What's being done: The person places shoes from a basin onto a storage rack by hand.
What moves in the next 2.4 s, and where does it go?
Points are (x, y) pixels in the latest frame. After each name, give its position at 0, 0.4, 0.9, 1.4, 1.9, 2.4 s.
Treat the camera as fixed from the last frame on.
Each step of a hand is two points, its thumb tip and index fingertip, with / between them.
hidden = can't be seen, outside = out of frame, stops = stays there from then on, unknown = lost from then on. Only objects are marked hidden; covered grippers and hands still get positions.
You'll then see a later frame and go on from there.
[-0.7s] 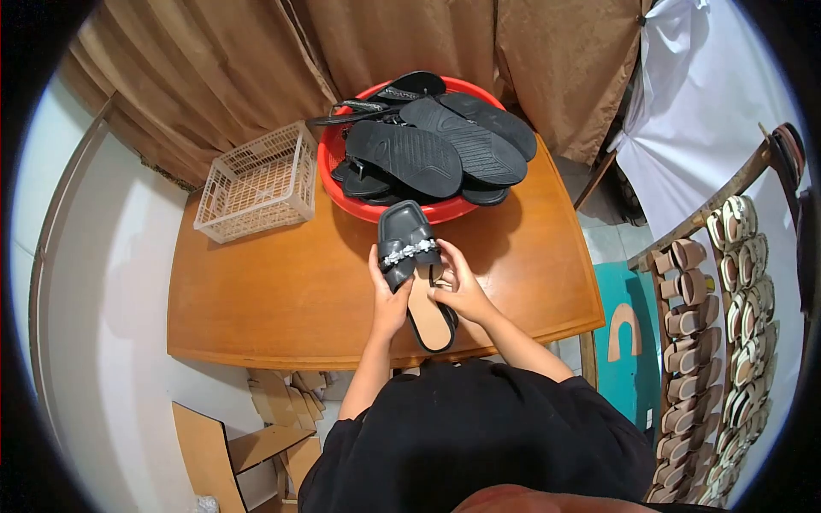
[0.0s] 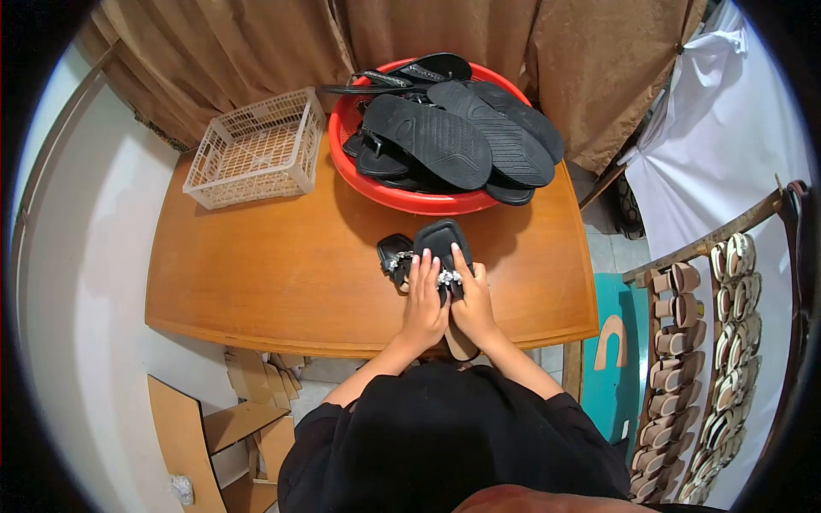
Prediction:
black slide sandal with jeweled strap: (450, 285) (335, 283) (317, 279) (308, 274) (258, 242) (258, 242)
black slide sandal with jeweled strap: (402, 268) (402, 268) (381, 272) (396, 274) (325, 258) (321, 265)
left hand: (445, 294)/(436, 260) (376, 292)/(370, 259) (337, 274)/(331, 250) (336, 282)/(319, 249) (344, 259)/(327, 228) (329, 267)/(339, 239)
right hand: (453, 289)/(460, 246) (387, 293)/(390, 248) (391, 279)/(389, 248) (421, 268)/(422, 255) (377, 268)/(377, 252) (376, 274)/(365, 239)

